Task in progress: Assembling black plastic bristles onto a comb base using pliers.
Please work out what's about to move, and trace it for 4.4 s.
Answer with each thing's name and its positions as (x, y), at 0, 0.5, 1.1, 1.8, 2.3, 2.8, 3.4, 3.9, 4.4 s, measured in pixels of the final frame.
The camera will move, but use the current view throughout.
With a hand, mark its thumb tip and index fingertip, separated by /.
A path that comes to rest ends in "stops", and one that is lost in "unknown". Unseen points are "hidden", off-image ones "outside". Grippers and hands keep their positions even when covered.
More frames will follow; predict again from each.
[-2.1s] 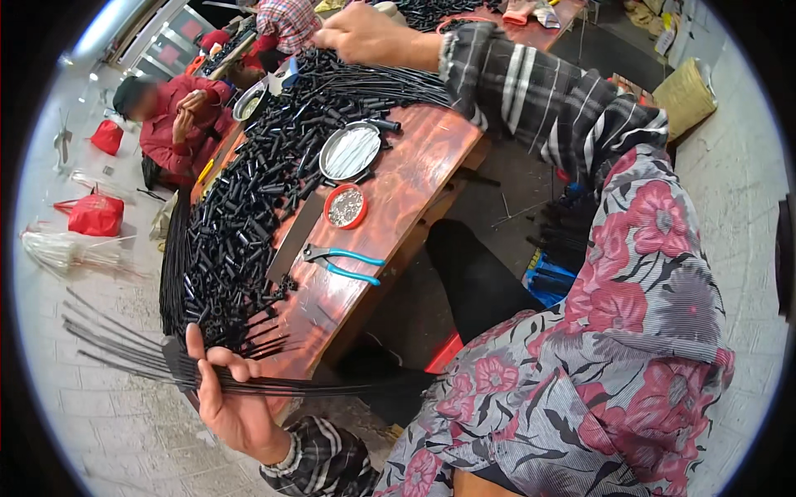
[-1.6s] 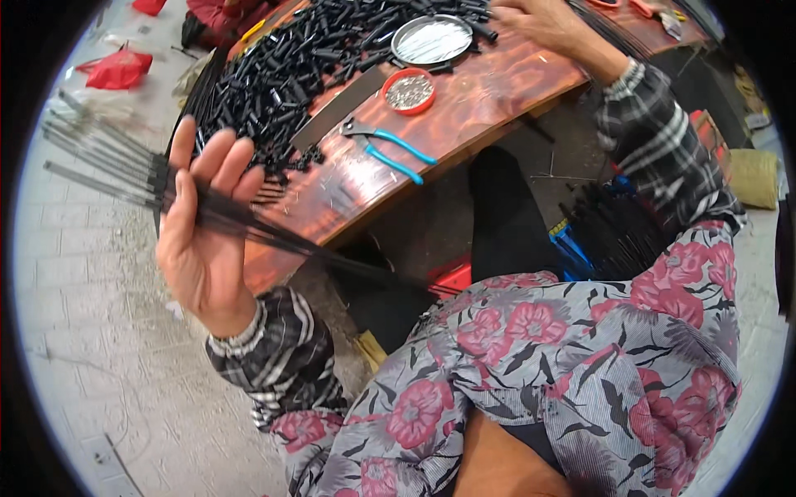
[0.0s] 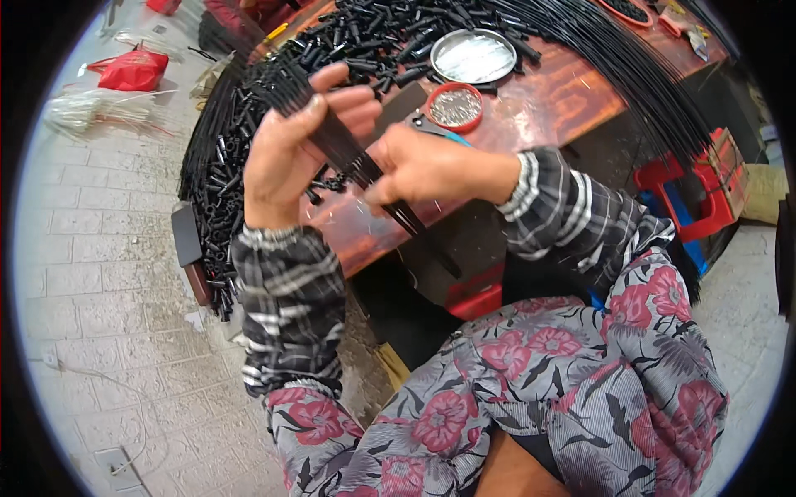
bundle of thin black ribs: (346, 155) (331, 181) (354, 213) (369, 223) (363, 252) (364, 260) (358, 265) (355, 251) (357, 238)
left hand: (327, 104)/(353, 80) (363, 265)/(361, 229) (299, 191)/(302, 142) (337, 221)/(358, 184) (346, 251)/(372, 204) (346, 254)/(371, 206) (362, 255)/(351, 199) (356, 233)/(351, 196) (336, 217)/(338, 179)
right hand: (381, 207)/(386, 208) (435, 255)/(430, 245) (448, 260)/(442, 253) (369, 128)/(378, 113) (361, 130)/(367, 112) (363, 136)/(364, 127) (344, 143)/(358, 133) (352, 131)/(364, 117) (371, 124)/(388, 124)

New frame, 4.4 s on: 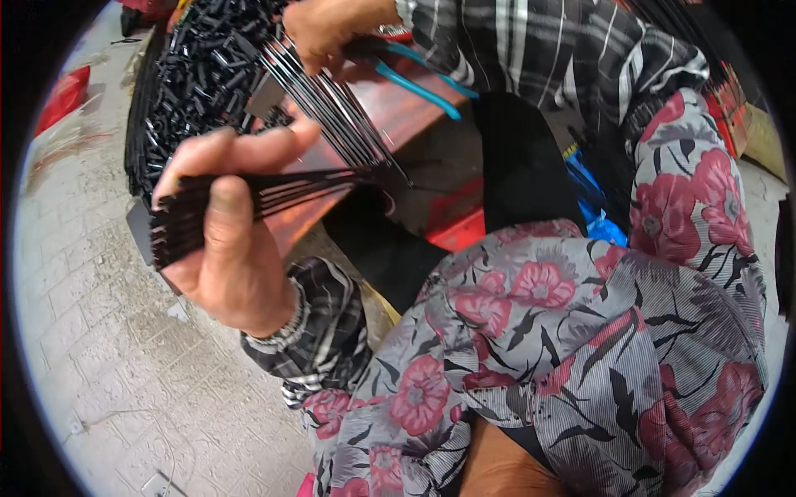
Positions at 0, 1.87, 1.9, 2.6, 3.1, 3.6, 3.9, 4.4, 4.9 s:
bundle of thin black ribs: (292, 189) (320, 195) (321, 195) (319, 197) (282, 182) (280, 174) (271, 170) (283, 156) (270, 164)
left hand: (222, 196)/(221, 137) (248, 218)/(249, 164) (248, 221)/(249, 166) (253, 223)/(249, 163) (238, 212)/(238, 156) (232, 154)/(220, 106) (220, 154)/(232, 116) (235, 122)/(244, 84) (218, 119)/(245, 85)
right hand: (295, 45)/(317, 39) (288, 58)/(293, 40) (291, 61)/(297, 42) (293, 63)/(295, 49) (293, 37)/(294, 24) (416, 27)/(409, 13) outside outside (280, 37)/(244, 56)

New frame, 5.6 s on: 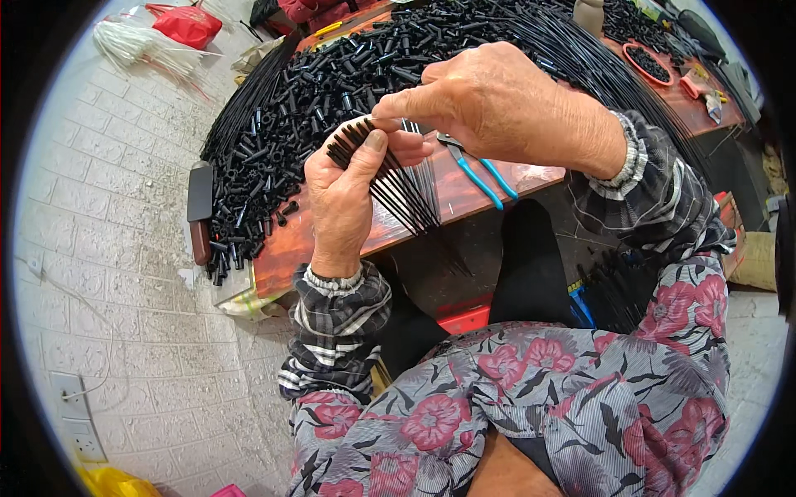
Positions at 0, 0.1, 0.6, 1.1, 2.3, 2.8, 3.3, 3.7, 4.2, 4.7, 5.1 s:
left hand: (386, 140)/(407, 132) (388, 138)/(409, 133) (393, 137)/(415, 123) (392, 139)/(412, 123) (391, 132)/(415, 127) (389, 135)/(409, 134) (376, 140)/(397, 133) (382, 134)/(403, 147) (372, 133)/(402, 149) (378, 135)/(403, 138) (386, 127)/(408, 128)
right hand: (438, 120)/(397, 121) (442, 116)/(396, 121) (441, 114)/(398, 117) (428, 115)/(387, 112) (430, 106)/(385, 110) (427, 116)/(368, 114) (433, 116)/(358, 118) (426, 114)/(360, 121) (416, 114)/(358, 118) (426, 110)/(358, 117) (413, 114)/(362, 114)

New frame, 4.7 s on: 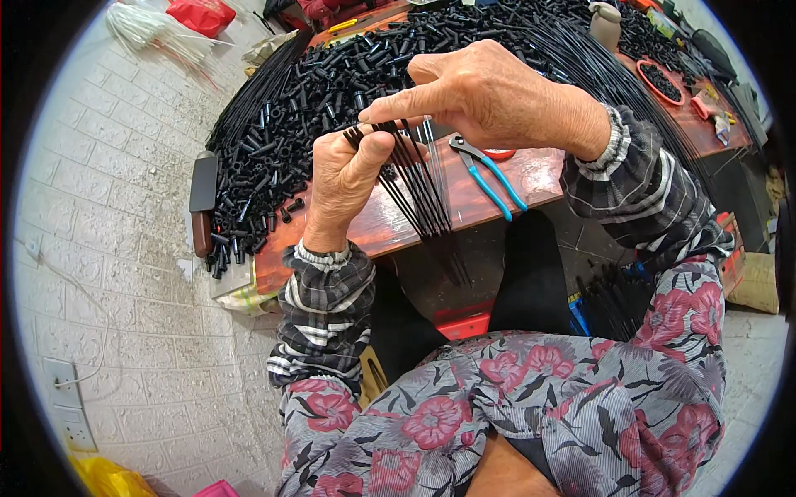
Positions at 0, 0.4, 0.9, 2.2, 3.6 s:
bundle of thin black ribs: (415, 189) (419, 188) (419, 188) (415, 181) (426, 275)
left hand: (399, 138)/(421, 142) (408, 131)/(427, 132) (409, 125)/(424, 130) (385, 164)/(396, 113) (448, 193)/(434, 160)
right hand: (447, 116)/(381, 118) (434, 120)/(384, 115) (428, 114)/(387, 112) (419, 238)/(424, 226) (474, 289)/(474, 262)

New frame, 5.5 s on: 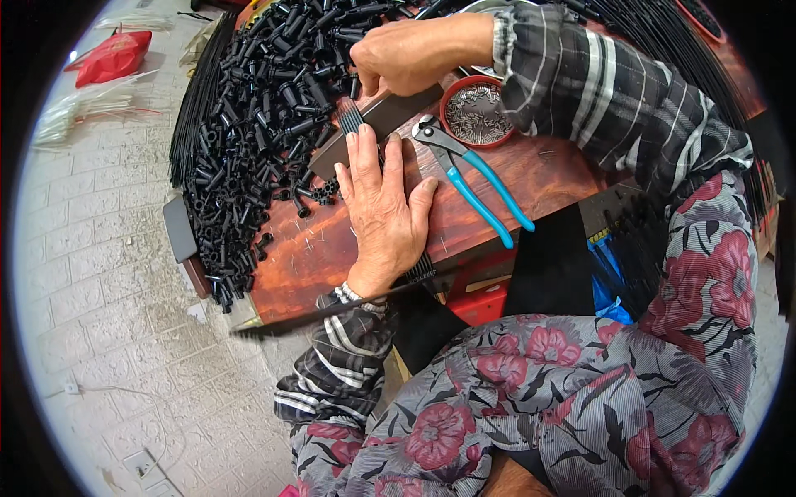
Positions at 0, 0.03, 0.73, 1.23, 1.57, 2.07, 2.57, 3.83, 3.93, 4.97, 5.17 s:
right hand: (402, 95)/(389, 99) (404, 94)/(390, 99) (393, 101)/(371, 113) (395, 103)/(378, 114) (387, 101)/(372, 105) (447, 15)/(445, 0) (494, 3)/outside (384, 104)/(381, 102) (386, 104)/(382, 104) (380, 42)/(359, 60) (382, 41)/(365, 55)

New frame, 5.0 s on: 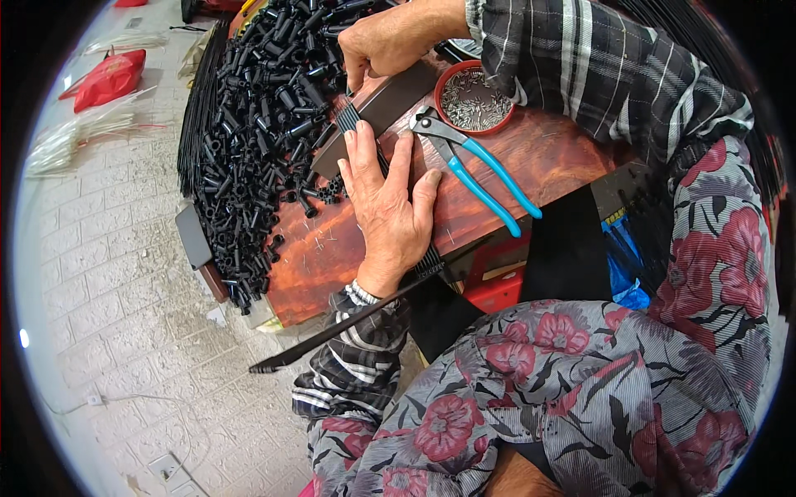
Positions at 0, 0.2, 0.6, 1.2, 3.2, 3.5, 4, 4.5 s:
right hand: (363, 47)/(346, 66) (366, 44)/(352, 59) (366, 49)/(352, 62) (365, 43)/(349, 61) (377, 44)/(375, 39) (350, 98)/(331, 98) (377, 99)/(377, 94) (399, 121)/(395, 107)

